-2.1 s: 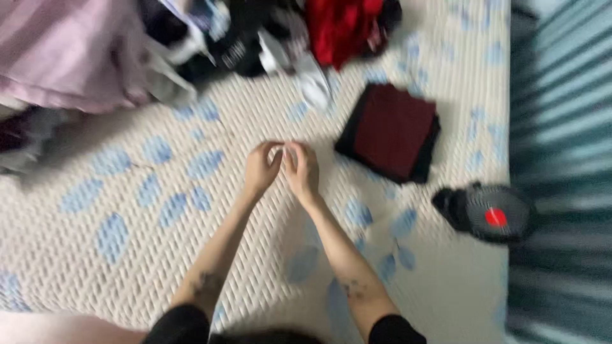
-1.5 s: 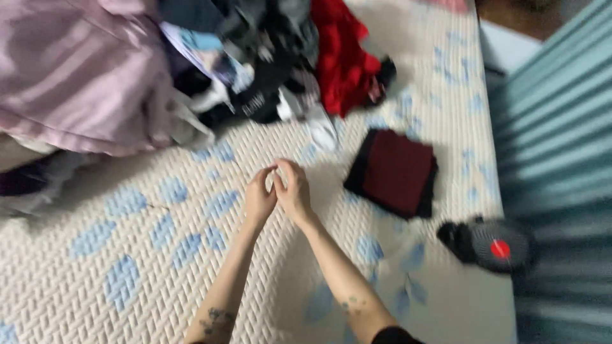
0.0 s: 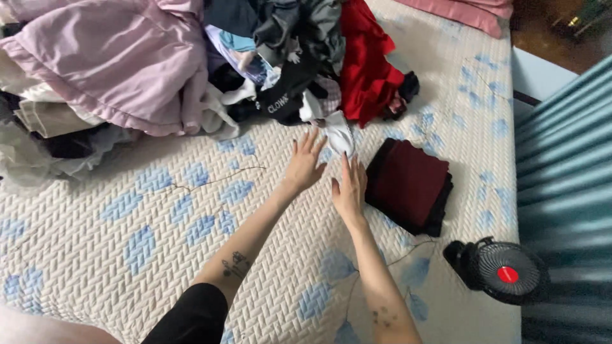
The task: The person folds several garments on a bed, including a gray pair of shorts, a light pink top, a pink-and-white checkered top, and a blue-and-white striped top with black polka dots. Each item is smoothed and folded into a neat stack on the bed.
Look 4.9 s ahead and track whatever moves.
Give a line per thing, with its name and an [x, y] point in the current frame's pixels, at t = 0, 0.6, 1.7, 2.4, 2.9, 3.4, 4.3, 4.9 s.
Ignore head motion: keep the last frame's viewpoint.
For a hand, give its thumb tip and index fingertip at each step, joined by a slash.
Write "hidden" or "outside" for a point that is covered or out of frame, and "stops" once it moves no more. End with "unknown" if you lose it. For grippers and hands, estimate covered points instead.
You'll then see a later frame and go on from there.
gray shorts: [298, 27] [298, 27] [302, 78] [315, 191] [315, 187] [316, 198] [317, 214] [312, 211]
left hand: [324, 167]/[326, 137] [294, 77]/[283, 53] [282, 162]/[289, 156] [296, 192]/[300, 191] [303, 186]/[290, 168] [278, 192]/[279, 193] [273, 186]/[268, 184] [326, 221]/[319, 207]
right hand: [334, 180]/[344, 154] [310, 150]/[315, 122] [313, 147]/[315, 138] [355, 187]/[355, 181] [325, 197]/[326, 183] [332, 206]/[330, 197] [342, 234]/[337, 234] [326, 239]/[335, 225]

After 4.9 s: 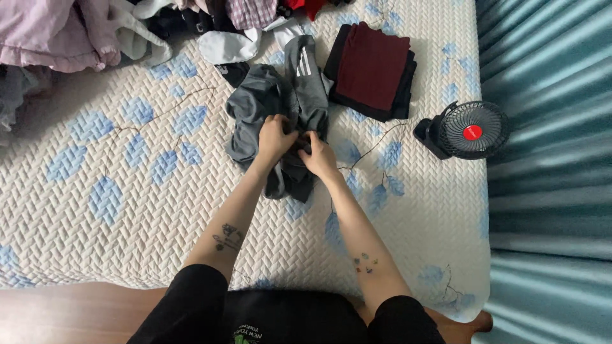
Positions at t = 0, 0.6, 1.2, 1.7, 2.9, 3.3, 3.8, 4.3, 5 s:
gray shorts: [277, 124] [293, 135] [267, 145] [249, 191] [229, 119] [202, 87] [286, 90] [309, 128] [316, 131]
left hand: [295, 133]/[285, 121] [287, 154]/[285, 146] [254, 152]/[249, 150] [254, 202]/[250, 184] [145, 59]/outside [224, 93]/[248, 52] [195, 115]/[222, 95] [203, 94]/[207, 105] [196, 79]/[184, 83]
right hand: [299, 150]/[304, 135] [325, 144]/[331, 139] [284, 193]/[289, 180] [249, 223]/[256, 205] [309, 119]/[321, 108] [252, 32]/outside outside [388, 94]/[406, 91] [402, 93]/[418, 78]

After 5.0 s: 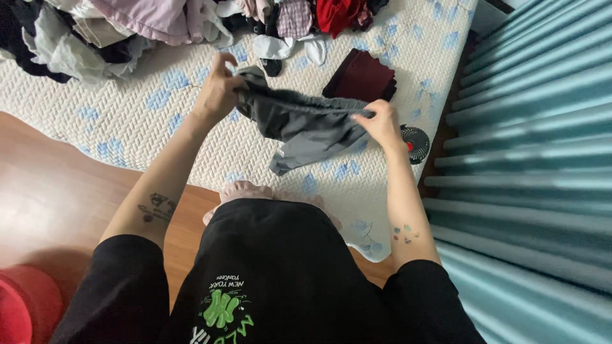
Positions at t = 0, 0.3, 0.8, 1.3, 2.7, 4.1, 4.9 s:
gray shorts: [301, 124] [312, 133] [320, 121] [302, 111] [295, 97] [279, 105] [309, 153]
left hand: [250, 86]/[244, 87] [228, 88]/[233, 81] [289, 132]/[302, 113] [249, 60]/[247, 54] [292, 67]/[295, 32] [234, 72]/[252, 85] [276, 139]/[279, 132]
right hand: [351, 116]/[362, 110] [360, 112]/[357, 108] [364, 123]/[350, 120] [380, 130]/[391, 106] [324, 103]/[339, 72] [308, 106]/[323, 95] [333, 173]/[335, 172]

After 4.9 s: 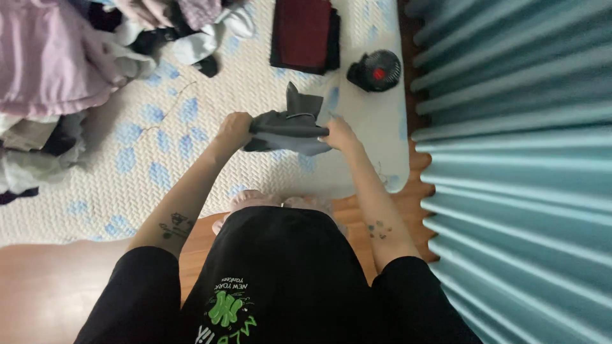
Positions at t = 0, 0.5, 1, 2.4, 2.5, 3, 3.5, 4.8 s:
gray shorts: [289, 129] [331, 111] [317, 113] stops
light pink underwear with cream waistband: hidden hidden hidden [132, 5] [132, 9] [152, 72] [163, 82] [214, 106]
left hand: [251, 133]/[250, 124] [293, 102]/[293, 91] [296, 176]/[293, 166] [155, 54]/[151, 44] [155, 67]/[152, 56] [161, 92]/[150, 86] [120, 86]/[114, 74] [182, 112]/[194, 102]
right hand: [321, 137]/[322, 134] [367, 103]/[362, 93] [361, 150]/[358, 152] [147, 28]/[138, 14] [141, 30]/[143, 24] [153, 63]/[150, 53] [183, 42]/[173, 35] [214, 80]/[200, 85]

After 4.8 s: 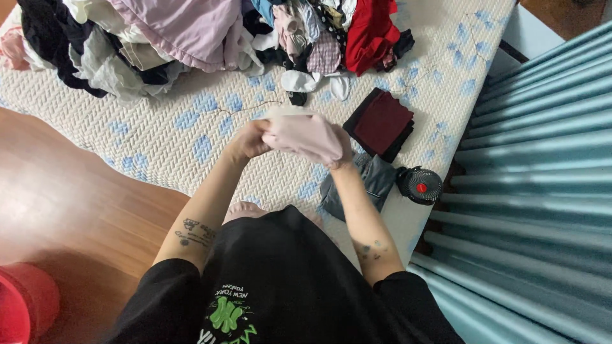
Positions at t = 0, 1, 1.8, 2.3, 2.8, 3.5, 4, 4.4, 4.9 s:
light pink underwear with cream waistband: [303, 136] [323, 129] [312, 112] [261, 163] [280, 150] [300, 133] [305, 128] [299, 143] [284, 131]
left hand: [275, 124]/[288, 123] [293, 110]/[300, 103] [274, 126]/[286, 100] [256, 136]/[265, 125] [286, 138]/[291, 116] [283, 122]/[282, 116] [275, 126]/[276, 126] [267, 128]/[272, 119] [260, 124]/[263, 115]
right hand: [320, 120]/[308, 117] [338, 117]/[340, 123] [331, 100]/[333, 95] [324, 129]/[319, 121] [305, 142]/[303, 130] [334, 127]/[335, 130] [328, 141]/[332, 139] [333, 141]/[334, 134] [306, 117]/[306, 121]

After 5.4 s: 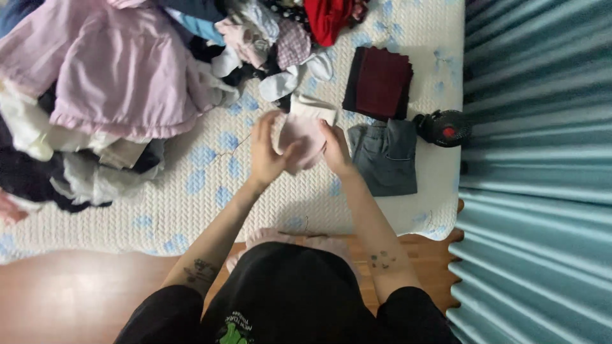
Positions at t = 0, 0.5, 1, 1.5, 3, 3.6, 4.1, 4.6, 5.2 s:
light pink underwear with cream waistband: [306, 134] [317, 147] [331, 103] [324, 118] stops
light pink garment with white trim: [243, 40] [243, 40] [243, 40] [243, 40] [243, 40] [272, 77] [283, 135] [272, 157] [286, 163]
left hand: [299, 144]/[281, 113] [319, 162]/[315, 138] [317, 123]/[309, 100] [326, 135]/[314, 119] [274, 87]/[251, 77] [300, 111]/[298, 108] [278, 130]/[264, 111] [276, 148]/[281, 139] [257, 179]/[256, 170]
right hand: [326, 124]/[322, 132] [321, 143]/[321, 143] [334, 123]/[339, 112] [326, 112]/[329, 122] [299, 101]/[304, 78] [303, 71]/[282, 75] [293, 138]/[287, 134] [277, 170]/[288, 131] [310, 153]/[311, 150]

